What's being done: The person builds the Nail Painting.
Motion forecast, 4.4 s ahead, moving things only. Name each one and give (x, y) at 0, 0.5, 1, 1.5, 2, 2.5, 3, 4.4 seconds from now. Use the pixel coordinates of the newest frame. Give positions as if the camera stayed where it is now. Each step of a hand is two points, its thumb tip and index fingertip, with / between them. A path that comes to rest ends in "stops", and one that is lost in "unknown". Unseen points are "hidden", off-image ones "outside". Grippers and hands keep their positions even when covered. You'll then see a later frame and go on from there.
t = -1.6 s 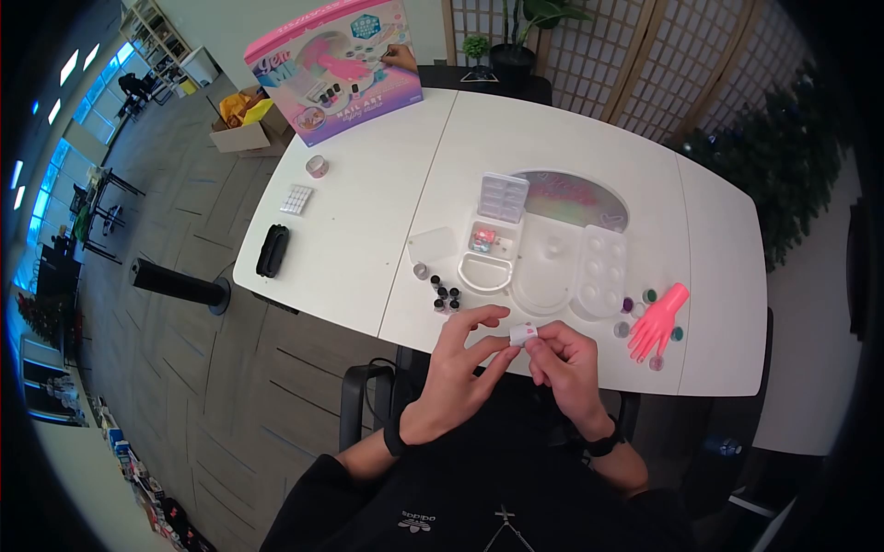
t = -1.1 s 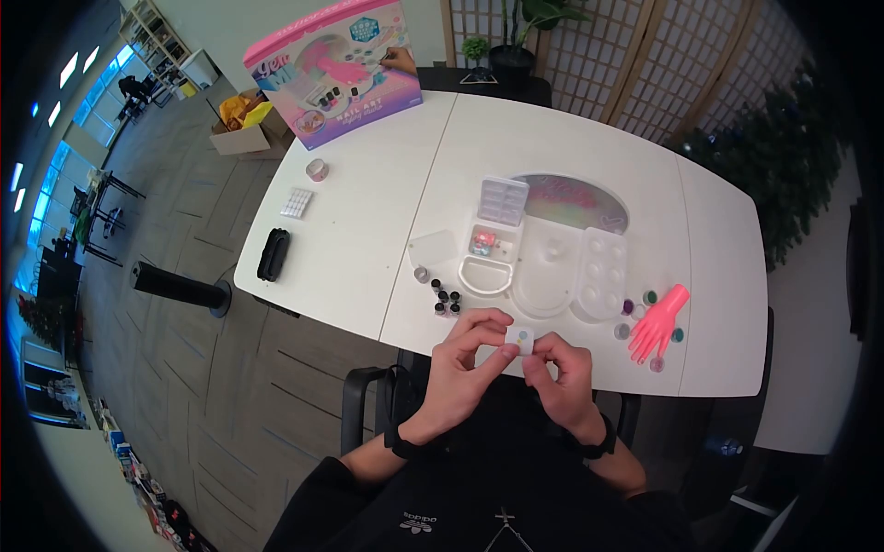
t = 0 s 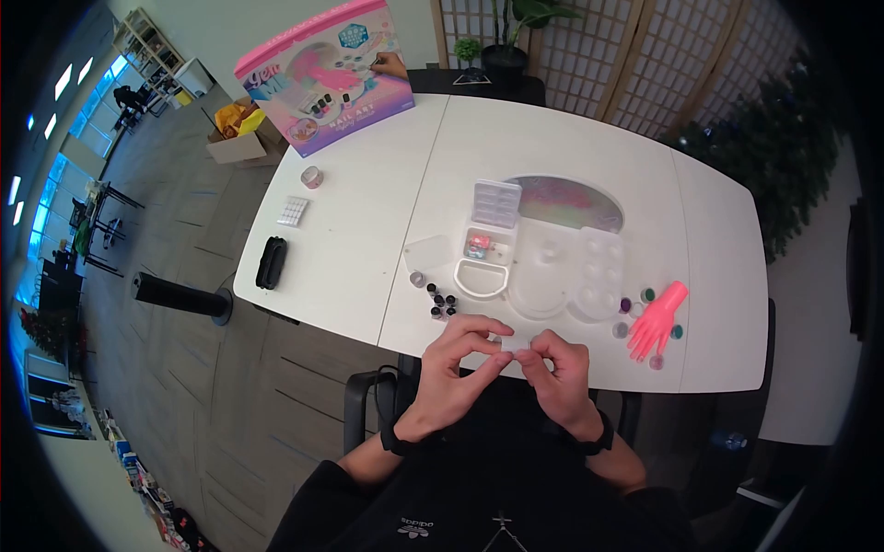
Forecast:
small clear jar of white decorations: (515, 344) (502, 343) (512, 329) (508, 312) (495, 309) (497, 248) hidden (494, 247)
small clear jar of purple decorations: (417, 279) (417, 279) (417, 279) (417, 279) (417, 279) (417, 279) (417, 279) (466, 304)
left hand: (507, 361)/(505, 353) (488, 331)/(495, 343) (504, 347)/(511, 330) (500, 321)/(500, 329) (487, 312)/(490, 314) (444, 281)/(447, 262) (391, 286)/(399, 275) (462, 323)/(453, 315)
right hand: (509, 353)/(522, 363) (498, 364)/(512, 354) (511, 338)/(523, 338) (519, 325)/(529, 312) (498, 321)/(503, 305) (504, 254)/(511, 246) (502, 254)/(508, 255) (488, 342)/(483, 295)

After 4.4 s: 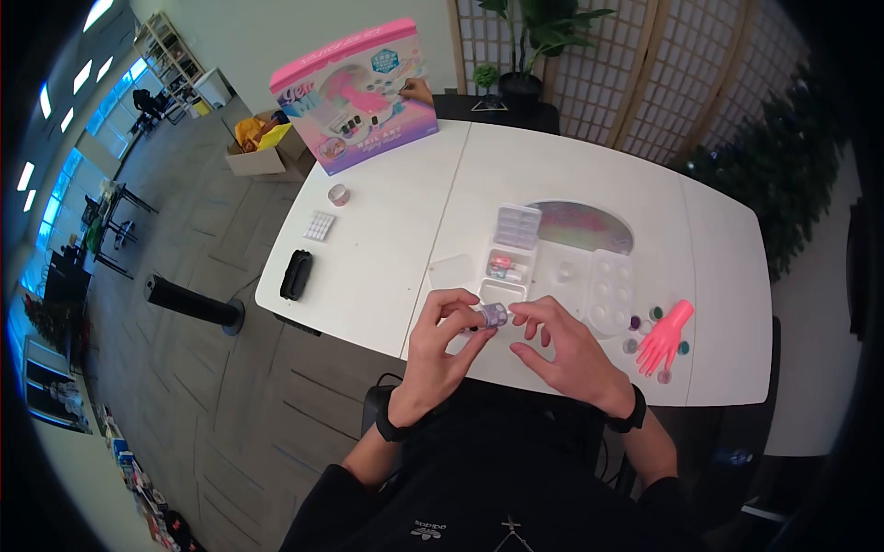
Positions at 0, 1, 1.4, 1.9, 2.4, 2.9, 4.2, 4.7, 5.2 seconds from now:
small clear jar of purple decorations: (493, 316) (527, 335) (522, 337) (520, 325) (524, 294) (517, 264) hidden hidden hidden
clear plastic compartment lid: (452, 270) (452, 270) (452, 270) (452, 270) (452, 270) (452, 270) (452, 270) (453, 270) (503, 260)
left hand: (489, 334)/(482, 326) (516, 368)/(523, 343) (517, 351)/(516, 340) (518, 336)/(523, 331) (495, 312)/(504, 300) (476, 318)/(488, 306) (424, 287)/(441, 283) (438, 291)/(432, 247) (482, 278)/(484, 230)
right hand: (513, 351)/(510, 307) (527, 339)/(522, 343) (530, 333)/(521, 344) (530, 340)/(527, 319) (532, 305)/(532, 287) (518, 270)/(527, 264) (529, 270)/(529, 265) (530, 271)/(529, 267) (539, 281)/(543, 252)

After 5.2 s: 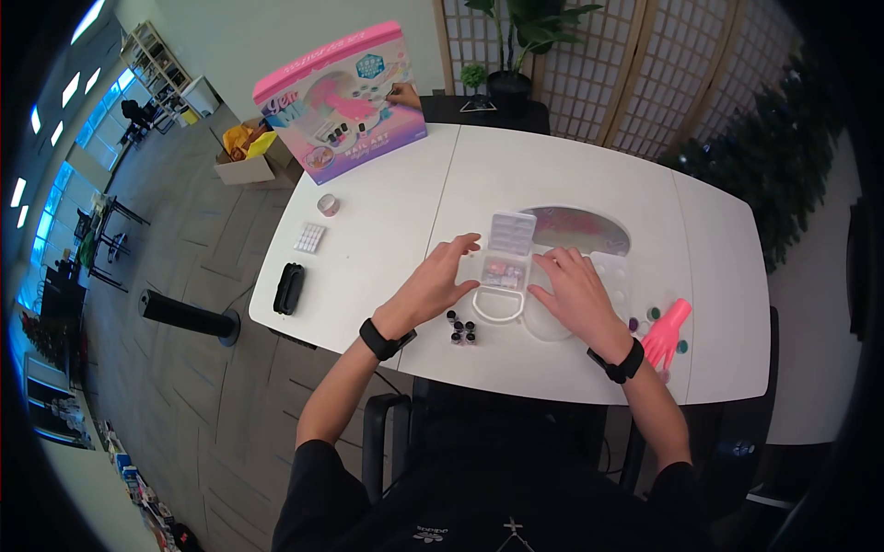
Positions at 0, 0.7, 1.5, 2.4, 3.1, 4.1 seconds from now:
purple nail polish bottle: (452, 316) (452, 316) (452, 316) (456, 305) hidden (486, 300)
left hand: (477, 287)/(477, 239) (486, 289)/(492, 246) (484, 289)/(494, 249) (454, 299)/(455, 290) (496, 290)/(476, 286) (452, 346)/(454, 333)
right hand: (534, 288)/(538, 259) (525, 291)/(529, 259) (527, 294)/(529, 263) (514, 310)/(513, 297) (518, 310)/(517, 308) (471, 352)/(473, 337)

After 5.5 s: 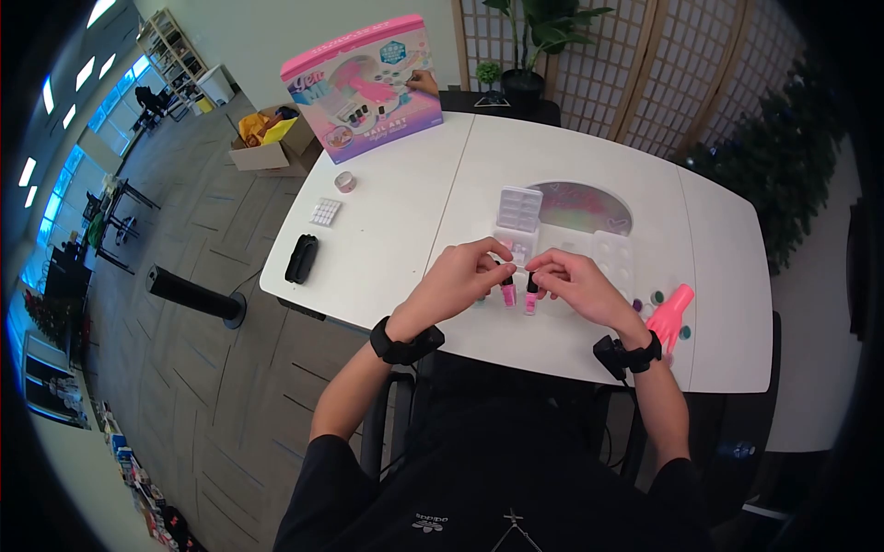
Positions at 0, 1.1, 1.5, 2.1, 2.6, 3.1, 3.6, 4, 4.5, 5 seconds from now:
hot pink nail polish bottle: (508, 291) hidden hidden (508, 271) stops
light pink nail polish bottle: (530, 297) (535, 315) (519, 313) hidden hidden (515, 315) stops
pale nail polish bottle: (467, 295) (467, 295) (467, 295) (467, 295) (463, 282) (533, 262) (522, 267) stops
teal nail polish bottle: (480, 295) (480, 295) (480, 295) (480, 295) (482, 294) (582, 296) (610, 319) (612, 327) stops
left hand: (512, 271)/(503, 270) (523, 268)/(505, 256) (519, 257)/(497, 251) (465, 302)/(466, 288) (458, 286)/(458, 272) (532, 268)/(531, 253) (517, 272)/(520, 259) (518, 275)/(520, 260) (529, 273)/(530, 252) (585, 344)/(596, 322)
right hand: (535, 277)/(527, 273) (533, 322)/(535, 311) (519, 320)/(520, 310) (501, 309)/(502, 289) (487, 299)/(488, 291) (597, 292)/(594, 281) (620, 323)/(614, 313) (618, 332)/(610, 323) (647, 316)/(647, 305) (645, 303)/(647, 296)

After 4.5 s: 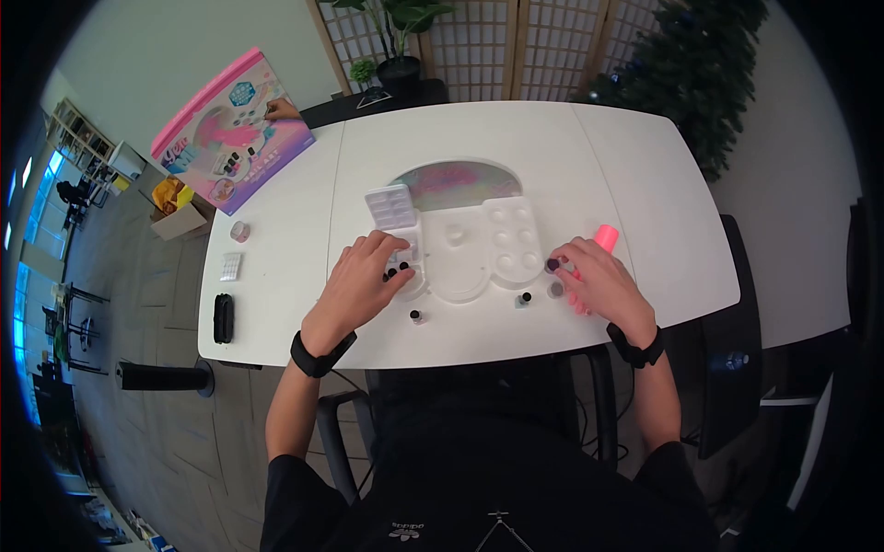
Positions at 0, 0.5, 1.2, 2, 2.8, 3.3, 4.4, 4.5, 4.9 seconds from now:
purple glitter pot: (552, 265) (557, 252) (498, 210) stops
green glitter pot: (576, 248) (576, 248) (576, 248) (576, 248) (522, 208) stops
left hand: (409, 273)/(404, 252) (492, 327)/(496, 302) (500, 318)/(507, 279) (487, 321)/(508, 278) (488, 320)/(507, 279) (498, 318)/(507, 280) stops
right hand: (560, 276)/(558, 264) (559, 260)/(560, 252) (507, 217)/(502, 210) (577, 217)/(573, 208) (528, 218)/(521, 207) (528, 220)/(521, 213) (609, 321)/(610, 309) (609, 319)/(609, 306) (608, 318)/(615, 304)

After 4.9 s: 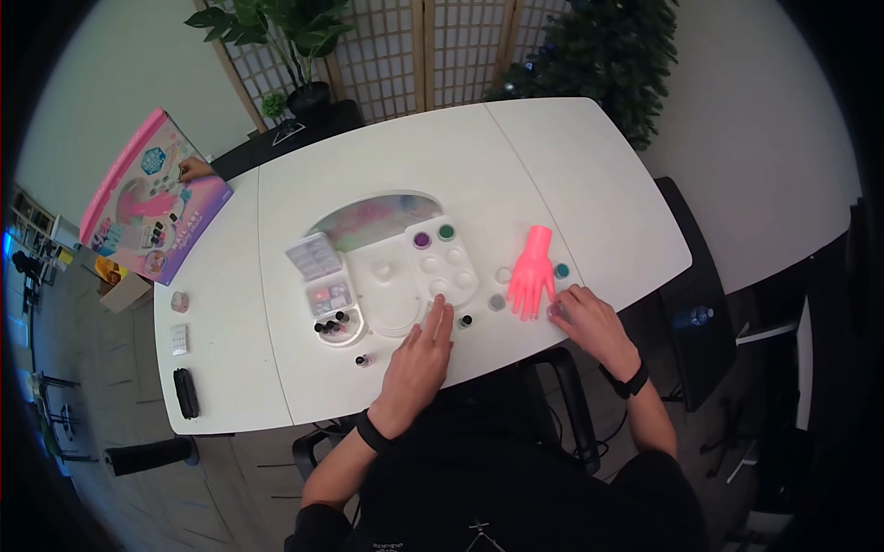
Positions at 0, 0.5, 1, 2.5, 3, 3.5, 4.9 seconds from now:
pink glitter pot: (555, 312) (499, 270) (426, 265) stops
teal glitter pot: (561, 270) hidden hidden (466, 254) (453, 257) stops
silver glitter pot: (497, 302) (497, 302) (497, 302) (497, 302) (497, 302) (497, 302) (439, 285)
left hand: (447, 347)/(446, 308) (449, 346)/(447, 308) (447, 345)/(445, 309) (449, 346)/(447, 308) (449, 345)/(446, 307) (448, 346)/(446, 308) (426, 330)/(436, 291)
right hand: (556, 318)/(561, 303) (504, 278)/(500, 263) (437, 268)/(430, 264) (472, 264)/(466, 249) (467, 262)/(460, 252) (505, 310)/(506, 298) (508, 279)/(506, 267)

